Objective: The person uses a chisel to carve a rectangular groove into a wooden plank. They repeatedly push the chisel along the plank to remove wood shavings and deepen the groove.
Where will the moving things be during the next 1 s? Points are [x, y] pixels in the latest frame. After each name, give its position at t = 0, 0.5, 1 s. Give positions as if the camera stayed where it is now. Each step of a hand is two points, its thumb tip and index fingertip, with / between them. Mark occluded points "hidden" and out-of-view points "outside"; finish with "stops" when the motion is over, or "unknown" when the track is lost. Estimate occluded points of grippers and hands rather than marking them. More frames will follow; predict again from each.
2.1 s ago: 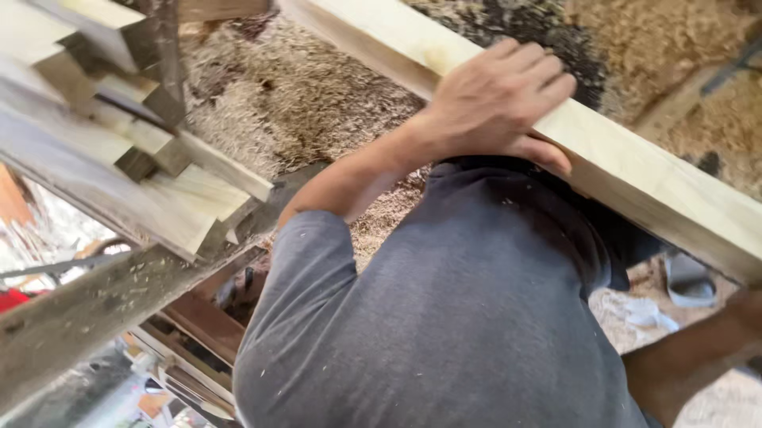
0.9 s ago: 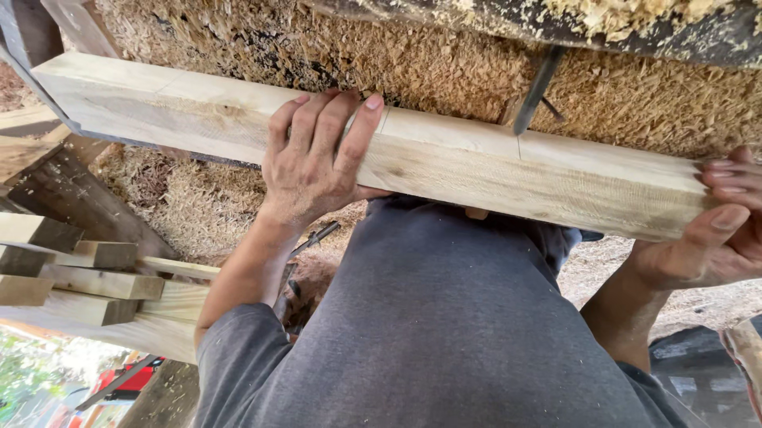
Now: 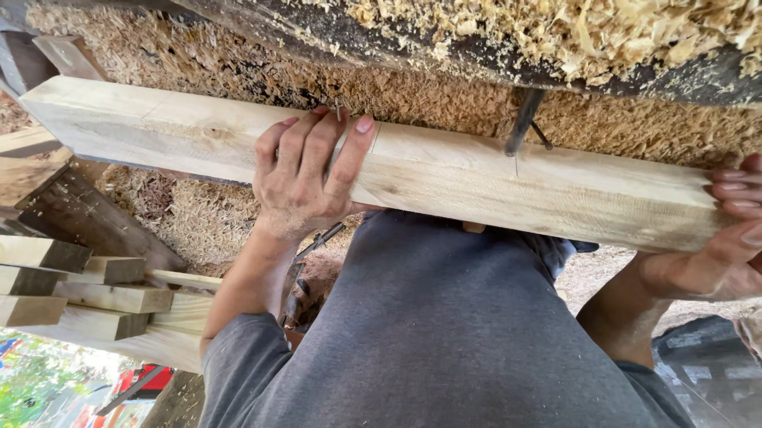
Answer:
left hand: [366, 160]/[363, 118] [348, 148]/[359, 111] [381, 171]/[353, 116]
right hand: [754, 231]/[737, 208] outside/[757, 172] unknown

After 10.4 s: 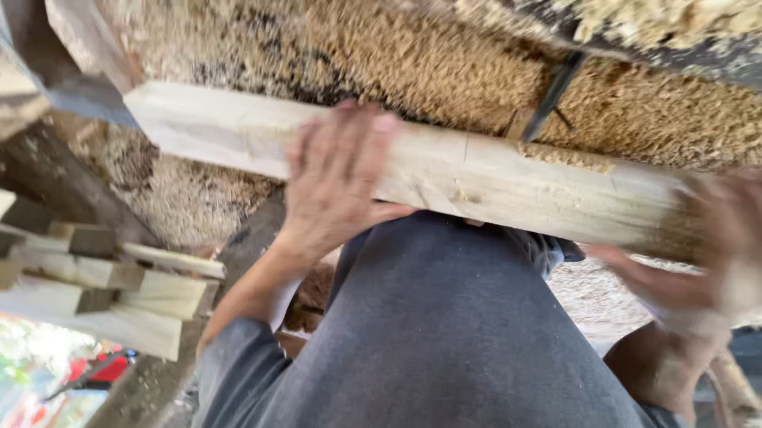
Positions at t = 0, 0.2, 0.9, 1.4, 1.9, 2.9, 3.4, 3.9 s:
long pale wooden plank: [458, 172] [462, 169] [468, 161] [475, 152] [481, 172] [492, 154] [495, 177] [497, 165]
left hand: [432, 211]/[398, 118] [412, 206]/[375, 102] [411, 195]/[383, 91] [421, 192]/[374, 92] [426, 213]/[388, 120] [428, 197]/[394, 96] [436, 213]/[401, 123] [435, 207]/[410, 114]
right hand: [581, 243]/[700, 195] [576, 226]/[689, 181] [584, 221]/[697, 179] [606, 199]/[723, 140] [602, 212]/[713, 167] [613, 202]/[733, 149] [612, 238]/[717, 179] unknown

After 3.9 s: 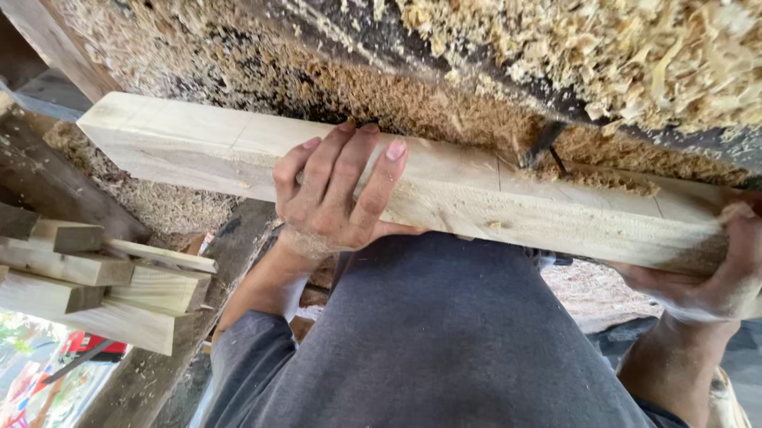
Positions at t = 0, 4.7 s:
left hand: [424, 233]/[399, 143] [431, 224]/[398, 120]

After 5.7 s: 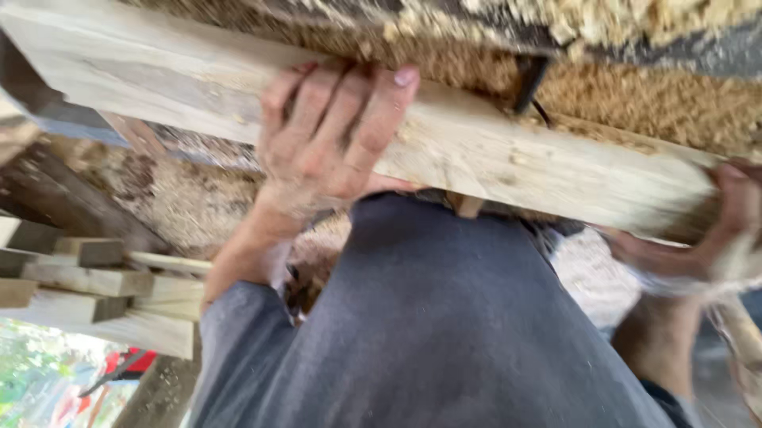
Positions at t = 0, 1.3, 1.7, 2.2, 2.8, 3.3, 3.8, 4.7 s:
long pale wooden plank: [500, 152] [480, 160] [464, 161] [453, 150] [428, 144] [406, 131] [388, 141] [466, 124]
left hand: [424, 193]/[406, 69] [399, 178]/[371, 66] [387, 186]/[349, 76] [380, 187]/[323, 80] [351, 185]/[288, 76] [340, 176]/[271, 78] [326, 177]/[259, 81] [397, 162]/[342, 51]
right hand: [603, 209]/[723, 166] [586, 209]/[692, 176] [586, 199]/[682, 161] [592, 196]/[672, 146] [569, 188]/[646, 134] [547, 179]/[625, 124] [508, 182]/[601, 116] [589, 177]/[694, 129]

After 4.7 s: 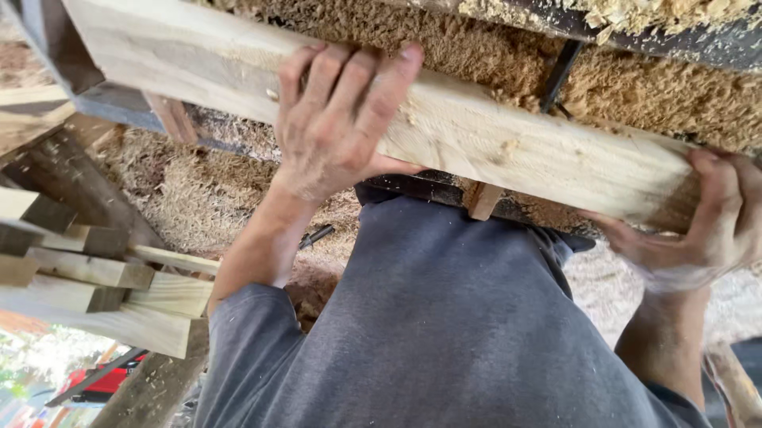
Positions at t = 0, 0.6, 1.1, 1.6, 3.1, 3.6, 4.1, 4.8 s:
long pale wooden plank: [488, 137] [429, 142] [518, 157] [417, 136] [515, 148] [472, 152] [440, 121] [406, 147]
left hand: [423, 166]/[394, 53] [367, 166]/[314, 68] [453, 175]/[453, 74] [370, 160]/[329, 63] [444, 170]/[434, 82] [412, 174]/[382, 83] [373, 153]/[328, 51] [396, 179]/[346, 118]
right hand: [597, 199]/[695, 157] [550, 194]/[636, 139] [620, 218]/[715, 181] [526, 202]/[613, 149] unknown

